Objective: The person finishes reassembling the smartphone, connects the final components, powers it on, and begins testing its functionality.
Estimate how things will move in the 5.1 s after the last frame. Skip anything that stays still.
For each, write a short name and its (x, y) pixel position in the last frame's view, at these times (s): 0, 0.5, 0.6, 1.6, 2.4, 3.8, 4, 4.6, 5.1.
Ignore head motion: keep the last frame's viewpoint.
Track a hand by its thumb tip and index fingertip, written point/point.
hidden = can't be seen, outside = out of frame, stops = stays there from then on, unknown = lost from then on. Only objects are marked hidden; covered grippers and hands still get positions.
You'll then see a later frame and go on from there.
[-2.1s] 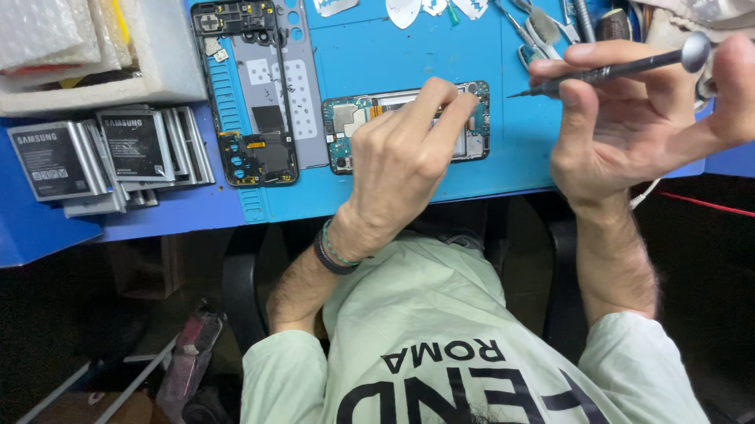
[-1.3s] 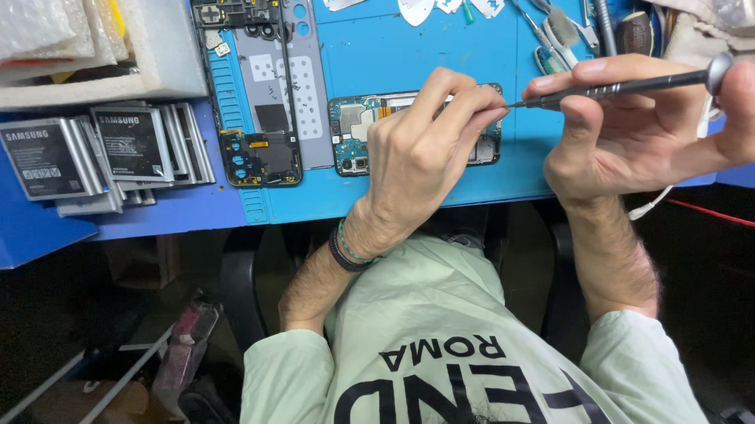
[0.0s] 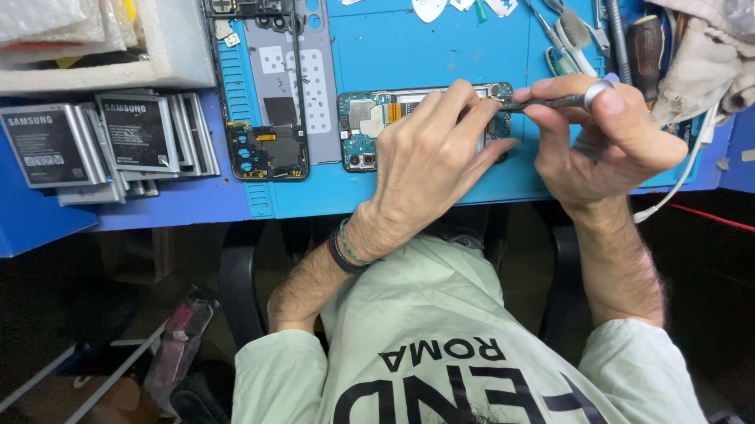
grey precision screwdriver: (554, 102) (553, 108) (549, 105) (549, 102) (543, 94) (585, 93) (559, 113) hidden hidden
left hand: (511, 135)/(487, 111) (503, 131)/(490, 101) (501, 185)/(476, 137) (521, 212)/(509, 124) (519, 210)/(506, 124) (515, 222)/(507, 130) (509, 217)/(493, 131) (509, 183)/(481, 109) (504, 182)/(481, 109)
right hand: (537, 101)/(612, 109) (531, 112)/(606, 113) (572, 113)/(616, 103) (563, 98)/(598, 85) (564, 83)/(605, 81) (601, 84)/(620, 63) (561, 102)/(565, 92) (505, 119)/(503, 115) (503, 121)/(499, 109)

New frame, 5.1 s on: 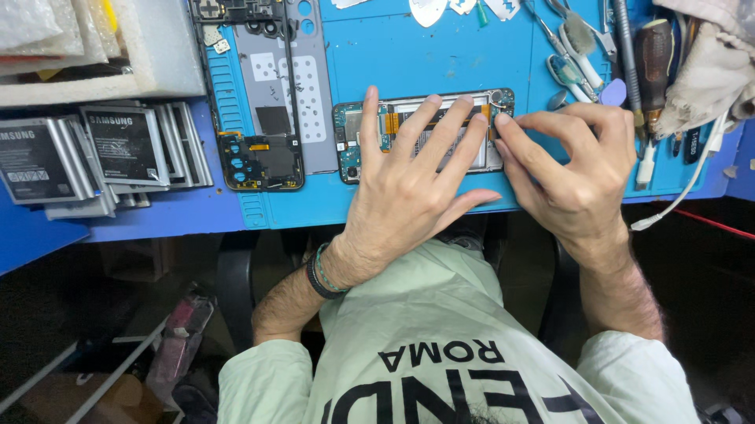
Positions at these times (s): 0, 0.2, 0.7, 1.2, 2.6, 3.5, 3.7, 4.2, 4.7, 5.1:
grey precision screwdriver: hidden hidden hidden hidden (587, 127) (599, 110) (594, 110) (591, 114) (598, 118) (590, 116)
left hand: (505, 191)/(482, 117) (507, 191)/(481, 117) (507, 192)/(480, 118) (504, 190)/(482, 117) (503, 197)/(502, 122) (505, 192)/(496, 115) stops
right hand: (504, 128)/(501, 117) (503, 128)/(499, 120) (508, 130)/(505, 126) (510, 124)/(503, 115) (607, 129)/(613, 125) (537, 104)/(571, 104) (531, 104)/(567, 104) (527, 107)/(564, 109) (535, 105)/(571, 110) (528, 107)/(566, 109)

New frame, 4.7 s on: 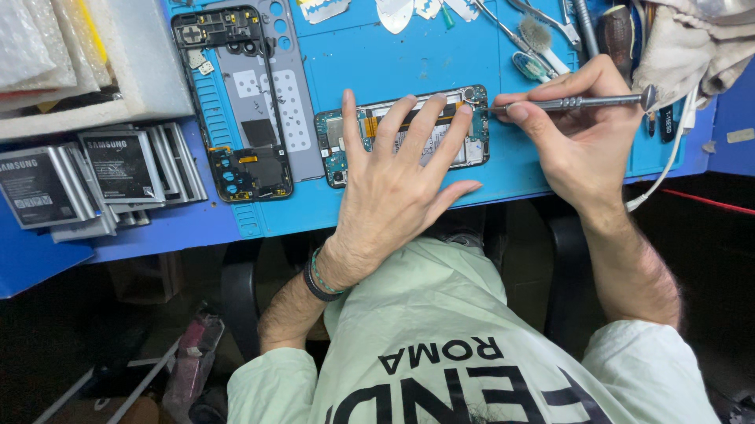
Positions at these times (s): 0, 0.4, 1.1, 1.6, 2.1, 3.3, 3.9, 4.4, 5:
grey precision screwdriver: (569, 104) (561, 103) (566, 103) (562, 103) (563, 102) (606, 122) hidden hidden hidden
left hand: (483, 180)/(465, 108) (484, 182)/(467, 112) (479, 174)/(462, 112) (486, 177)/(467, 109) (485, 180)/(470, 109) (473, 169)/(456, 124) stops
right hand: (508, 96)/(543, 98) (502, 99)/(538, 98) (508, 95)/(543, 97) (501, 98)/(538, 99) (502, 99)/(536, 98) (581, 105)/(590, 104) (489, 121)/(479, 118) (482, 121)/(478, 119) (482, 119)/(477, 115)

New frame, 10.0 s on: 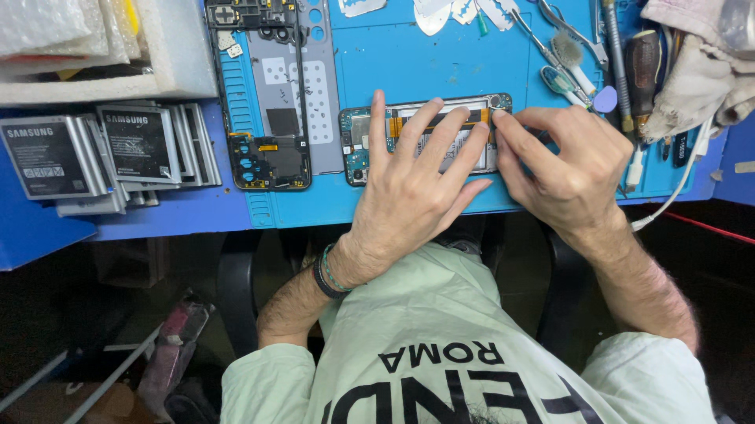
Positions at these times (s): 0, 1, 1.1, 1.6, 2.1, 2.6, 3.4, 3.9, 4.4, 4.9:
left hand: (492, 176)/(483, 126) (493, 176)/(481, 128) (492, 177)/(481, 127) (500, 180)/(494, 115) (499, 180)/(494, 111) stops
right hand: (506, 122)/(498, 116) (503, 125)/(495, 112) (503, 123)/(494, 112) (519, 128)/(509, 117) (518, 113)/(510, 107) (519, 112)/(511, 106) (511, 126)/(511, 104) (510, 116)/(513, 107) (512, 116)/(512, 107) (519, 124)/(514, 108)

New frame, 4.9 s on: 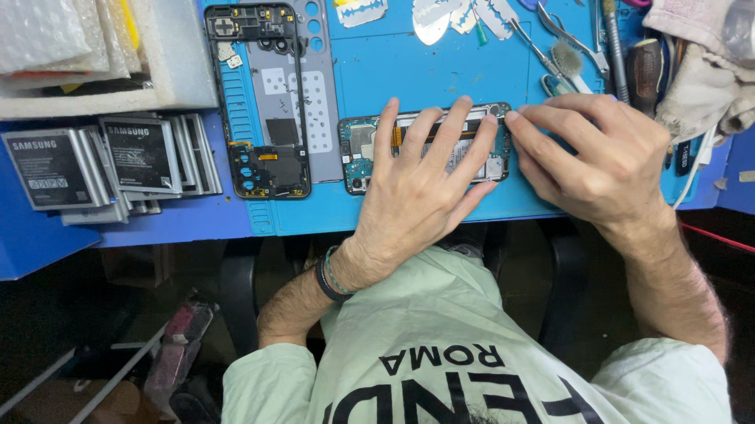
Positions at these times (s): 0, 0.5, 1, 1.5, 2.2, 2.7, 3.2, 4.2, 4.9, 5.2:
right hand: (517, 135)/(512, 118) (504, 109)/(510, 104) (512, 108)/(511, 110) (507, 106)/(514, 106) (519, 127)/(518, 127) (510, 129)/(507, 118) (509, 134)/(509, 124) (520, 120)/(520, 113) (517, 129)/(518, 115) (514, 131)/(512, 120)

